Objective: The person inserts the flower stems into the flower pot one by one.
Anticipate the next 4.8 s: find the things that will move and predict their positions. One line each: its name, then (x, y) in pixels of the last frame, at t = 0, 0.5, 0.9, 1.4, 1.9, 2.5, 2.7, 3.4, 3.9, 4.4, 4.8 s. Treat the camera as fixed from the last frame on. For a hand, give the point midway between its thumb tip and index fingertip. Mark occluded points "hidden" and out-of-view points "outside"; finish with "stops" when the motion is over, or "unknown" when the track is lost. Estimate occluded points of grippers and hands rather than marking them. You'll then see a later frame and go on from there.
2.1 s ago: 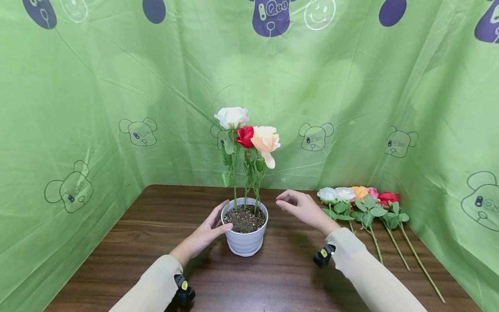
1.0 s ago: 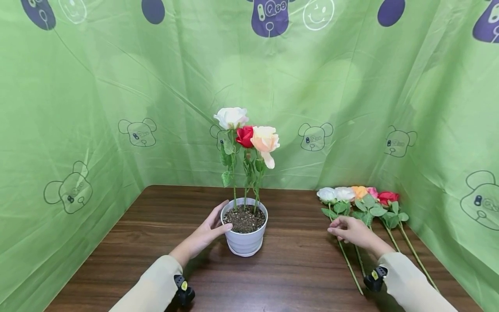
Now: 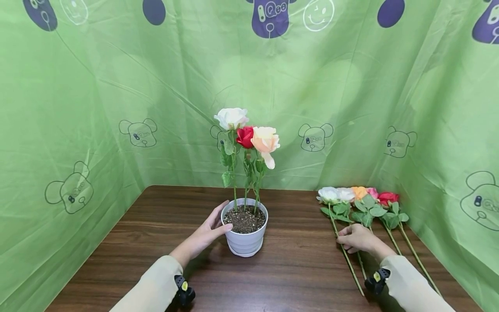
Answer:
white artificial rose: (334, 225) (333, 220) (332, 213) (330, 192) (320, 173) (303, 149) (297, 140) (269, 132) (250, 145) (235, 151) (234, 156)
right hand: (339, 240) (338, 234) (335, 229) (330, 210) (319, 197) (300, 180) (291, 174) (263, 171) (243, 180) (231, 184) (229, 186)

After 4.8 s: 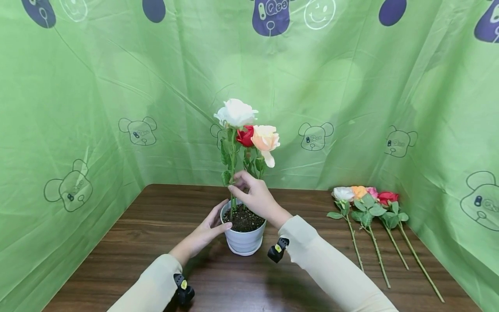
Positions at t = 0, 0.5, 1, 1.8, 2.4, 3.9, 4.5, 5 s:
right hand: (229, 185) (227, 189) (224, 192) (226, 194) (226, 196) (225, 196) (237, 195) (258, 198)

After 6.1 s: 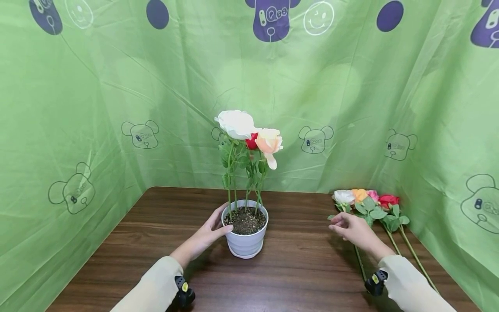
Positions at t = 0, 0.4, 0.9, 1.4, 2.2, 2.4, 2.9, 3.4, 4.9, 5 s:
pale pink artificial rose: (347, 213) (349, 224) (348, 225) (347, 224) (344, 213) (343, 208) (335, 195) (325, 182) (276, 141) (273, 143)
right hand: (330, 226) (350, 234) (353, 239) (353, 240) (350, 229) (349, 226) (339, 215) (328, 204) (268, 170) (264, 170)

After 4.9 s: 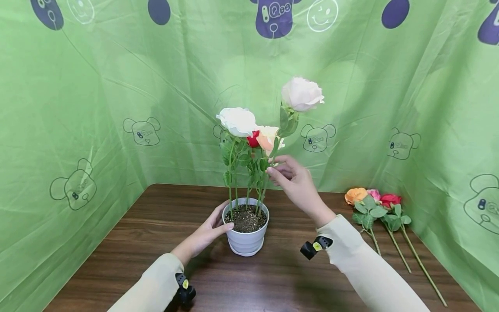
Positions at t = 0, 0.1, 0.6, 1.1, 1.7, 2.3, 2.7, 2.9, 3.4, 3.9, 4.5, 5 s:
pale pink artificial rose: (278, 139) (275, 140) (261, 151) (256, 152) (252, 157) (251, 158) (253, 159) (253, 162) stops
right hand: (270, 168) (266, 168) (254, 171) (247, 173) (245, 185) (243, 192) (244, 195) (245, 197) (245, 200) stops

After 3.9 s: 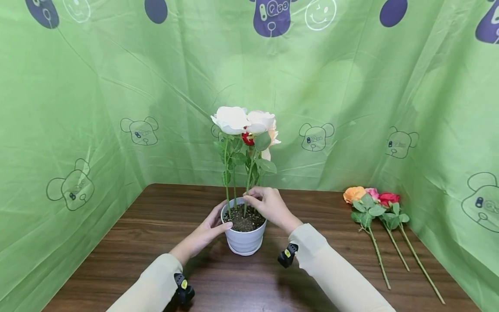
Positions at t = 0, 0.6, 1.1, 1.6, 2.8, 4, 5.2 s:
right hand: (242, 199) (243, 201) (241, 201) (240, 201) (283, 202) (363, 234) (372, 246)

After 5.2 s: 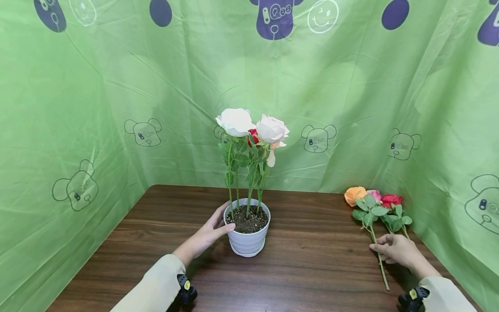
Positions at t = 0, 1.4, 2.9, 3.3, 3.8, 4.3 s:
orange artificial rose: (371, 227) (343, 180) (285, 135) (275, 144) (268, 151) (268, 160)
right hand: (374, 248) (344, 212) (273, 177) (265, 182) (262, 189) (261, 197)

